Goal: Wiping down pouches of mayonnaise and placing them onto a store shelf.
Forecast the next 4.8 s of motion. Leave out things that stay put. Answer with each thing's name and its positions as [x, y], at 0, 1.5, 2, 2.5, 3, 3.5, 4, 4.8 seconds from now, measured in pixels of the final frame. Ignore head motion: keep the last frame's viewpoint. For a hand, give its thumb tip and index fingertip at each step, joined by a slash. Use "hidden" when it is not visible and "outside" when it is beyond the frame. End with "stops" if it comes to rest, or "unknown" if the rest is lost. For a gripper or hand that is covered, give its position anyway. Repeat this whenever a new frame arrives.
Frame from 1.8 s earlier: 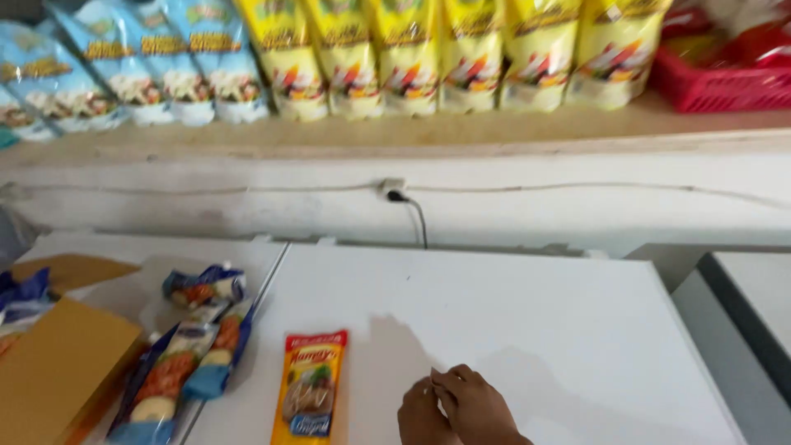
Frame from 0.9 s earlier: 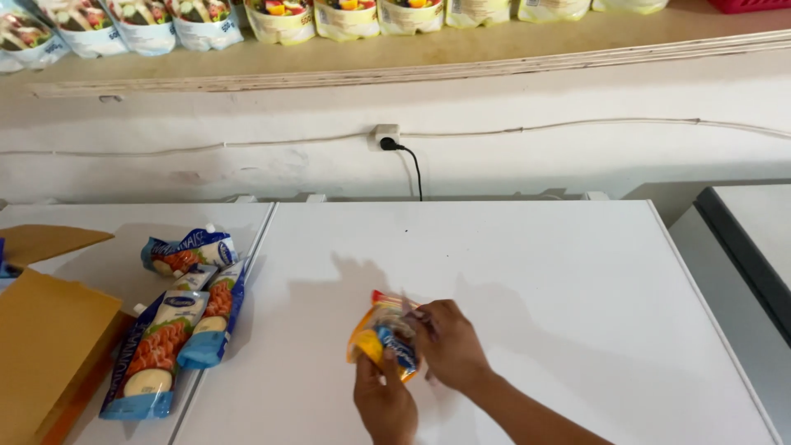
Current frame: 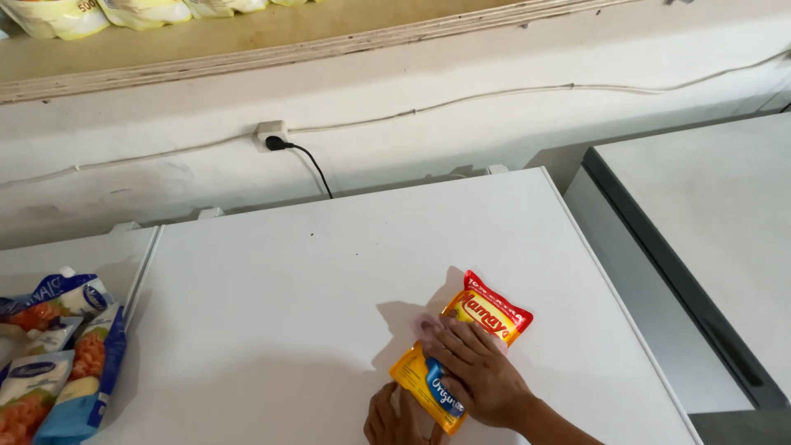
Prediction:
yellow and red Mamayo mayonnaise pouch: [461, 350] [471, 342] [473, 339] [475, 344] [471, 342] [475, 338] [468, 342] [472, 327]
pink wiping cloth: [433, 330] [462, 300] [469, 299] [478, 340] [467, 332] [475, 365] [499, 303] [478, 288]
left hand: [447, 408]/[407, 377] [458, 404]/[412, 363] [458, 399]/[412, 358] [458, 404]/[413, 354] [459, 401]/[409, 353] [462, 401]/[411, 352] [461, 398]/[410, 349] [451, 406]/[440, 378]
right hand: [445, 376]/[432, 336] [451, 312]/[462, 306] [473, 320]/[471, 295] [491, 314]/[482, 311] [471, 354]/[475, 323] [473, 309]/[476, 297] [446, 309]/[475, 275] [440, 299]/[473, 264]

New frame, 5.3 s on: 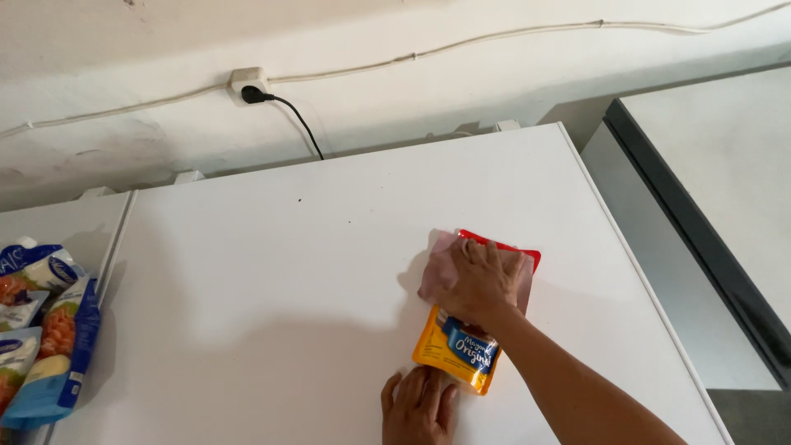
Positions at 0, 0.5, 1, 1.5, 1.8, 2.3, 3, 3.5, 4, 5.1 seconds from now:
yellow and red Mamayo mayonnaise pouch: [476, 311] [476, 315] [476, 315] [485, 321] [484, 310] [506, 327] [510, 355] [516, 344] [507, 349] [533, 378]
pink wiping cloth: [472, 273] [498, 270] [480, 294] [509, 276] [534, 248] [559, 222] [499, 350] [513, 411] [529, 334] [472, 349]
left hand: [451, 391]/[436, 364] [445, 391]/[436, 371] [441, 392]/[433, 371] [446, 395]/[443, 374] [485, 413]/[456, 387] [444, 353]/[447, 354] [423, 366]/[445, 368] [436, 374]/[459, 370] [436, 369]/[459, 372] [507, 383]/[474, 376]
right hand: [428, 294]/[452, 249] [468, 276]/[508, 255] [468, 307]/[503, 270] [489, 286]/[487, 255] [534, 258]/[539, 254] [561, 228]/[560, 238] [496, 342]/[492, 300] [502, 397]/[495, 348] [513, 328]/[517, 289] [587, 327]/[531, 323]

